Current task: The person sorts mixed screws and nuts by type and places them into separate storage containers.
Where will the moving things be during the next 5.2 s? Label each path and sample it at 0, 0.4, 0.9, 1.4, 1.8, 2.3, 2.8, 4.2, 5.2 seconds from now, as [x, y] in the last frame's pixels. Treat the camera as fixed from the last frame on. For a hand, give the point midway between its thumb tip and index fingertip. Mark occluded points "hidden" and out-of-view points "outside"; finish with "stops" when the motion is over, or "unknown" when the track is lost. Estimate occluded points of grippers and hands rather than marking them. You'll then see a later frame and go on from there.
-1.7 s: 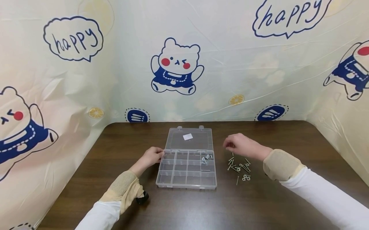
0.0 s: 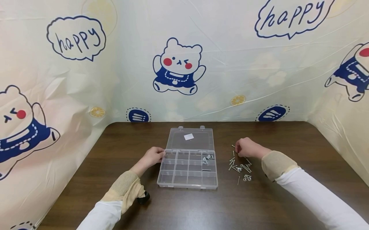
long silver screw: [238, 152] [235, 150] [225, 146] [215, 149] [207, 158] [205, 164] [207, 170] stops
right hand: [234, 154] [232, 153] [221, 149] [211, 151] [202, 160] [203, 164] [217, 158] [242, 151] [239, 154]

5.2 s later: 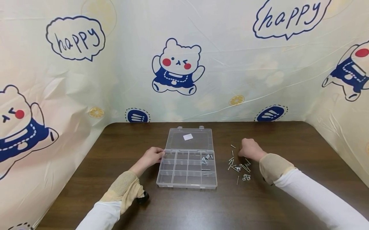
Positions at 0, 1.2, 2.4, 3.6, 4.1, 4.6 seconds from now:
long silver screw: [240, 154] [211, 156] [209, 168] stops
right hand: [238, 154] [206, 158] [210, 163] [228, 145] [227, 146] [227, 148]

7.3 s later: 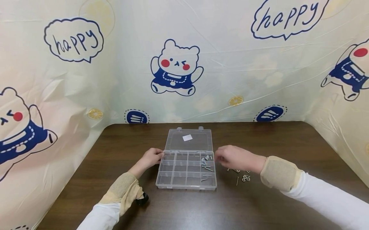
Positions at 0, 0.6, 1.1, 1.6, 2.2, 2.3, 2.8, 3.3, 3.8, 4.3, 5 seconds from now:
silver screw: [232, 154] [232, 154] [232, 154] [231, 153] [227, 152] [226, 152] [213, 154] [205, 167] stops
right hand: [213, 161] [220, 151] [225, 151] [226, 154] [224, 153] [222, 153] [210, 156] [202, 172] [203, 174] [211, 162] [222, 156]

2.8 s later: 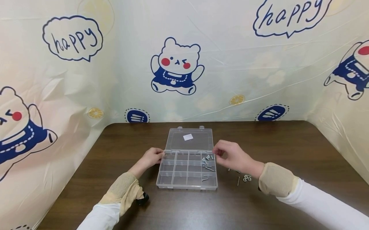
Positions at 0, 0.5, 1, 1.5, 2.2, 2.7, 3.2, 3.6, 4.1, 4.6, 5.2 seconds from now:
silver screw: [214, 153] [205, 167] [206, 170] [206, 167] [206, 167] [206, 167] [206, 167] [206, 167] hidden hidden hidden
short silver screw: [232, 163] [232, 163] [232, 163] [232, 163] [232, 163] [232, 163] [227, 163] [225, 162] [220, 155] [208, 163] [205, 175]
right hand: [210, 156] [203, 172] [204, 174] [212, 162] [223, 156] [227, 161] [225, 163] [224, 161] [217, 156] [207, 166] [202, 176]

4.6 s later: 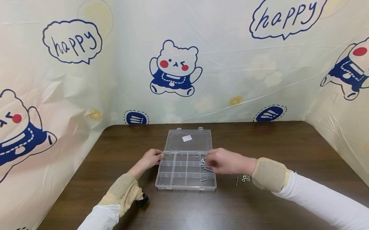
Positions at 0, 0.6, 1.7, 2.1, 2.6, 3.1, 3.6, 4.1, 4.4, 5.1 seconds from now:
short silver screw: [207, 164] [204, 176] [202, 183] stops
silver screw: [233, 164] [233, 164] [233, 164] [233, 164] [233, 163] [232, 162] [229, 155] [219, 153] [209, 161] [206, 183]
right hand: [206, 167] [201, 177] [223, 152] [227, 155] [228, 163] [229, 164] [227, 157] [216, 155] [208, 164] [204, 172]

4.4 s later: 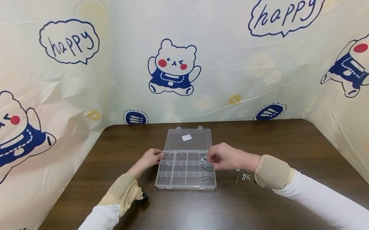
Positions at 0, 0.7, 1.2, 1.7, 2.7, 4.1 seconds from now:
silver screw: [209, 160] [206, 182] hidden hidden hidden hidden
silver screw: [228, 167] [228, 167] [228, 167] [228, 167] [223, 165] [220, 158]
right hand: [207, 163] [203, 171] [214, 169] [225, 164] [227, 165] [210, 184]

